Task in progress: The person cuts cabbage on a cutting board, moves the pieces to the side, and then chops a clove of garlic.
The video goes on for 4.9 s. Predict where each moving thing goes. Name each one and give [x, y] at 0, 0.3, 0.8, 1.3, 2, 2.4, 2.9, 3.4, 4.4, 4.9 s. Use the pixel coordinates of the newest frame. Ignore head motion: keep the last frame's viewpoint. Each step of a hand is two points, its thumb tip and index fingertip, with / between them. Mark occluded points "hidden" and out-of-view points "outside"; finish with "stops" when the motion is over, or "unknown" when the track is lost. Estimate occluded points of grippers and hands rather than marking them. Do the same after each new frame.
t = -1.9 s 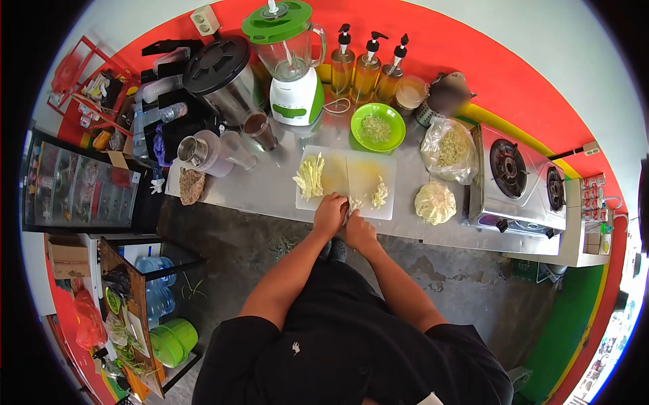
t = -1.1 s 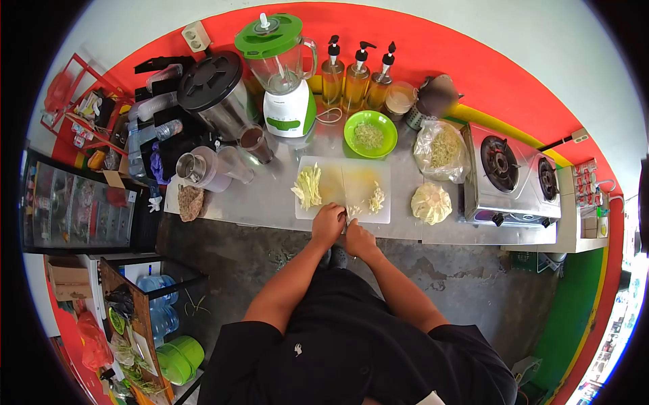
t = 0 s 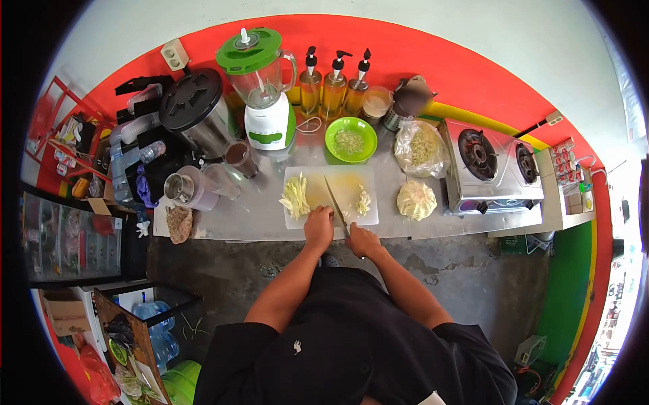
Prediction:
kitchen knife: [337, 207] [362, 201] [348, 200] [345, 202] stops
small bunch of cabbage strips: [347, 217] [367, 205] stops
left hand: [331, 213]/[331, 213] [332, 211]/[335, 209] [346, 210]/[346, 210] [345, 210]/[344, 210] [343, 210]/[344, 209] [343, 210]/[343, 209] [342, 210]/[342, 209] [342, 209]/[342, 208] [338, 213]/[340, 212] [338, 213]/[339, 212]
right hand: [347, 239]/[356, 229] [365, 231]/[374, 224] [353, 227]/[361, 224] [355, 229]/[358, 222] [353, 233]/[358, 221] [353, 235]/[357, 219] [355, 235]/[359, 217] [351, 237]/[356, 223] stops

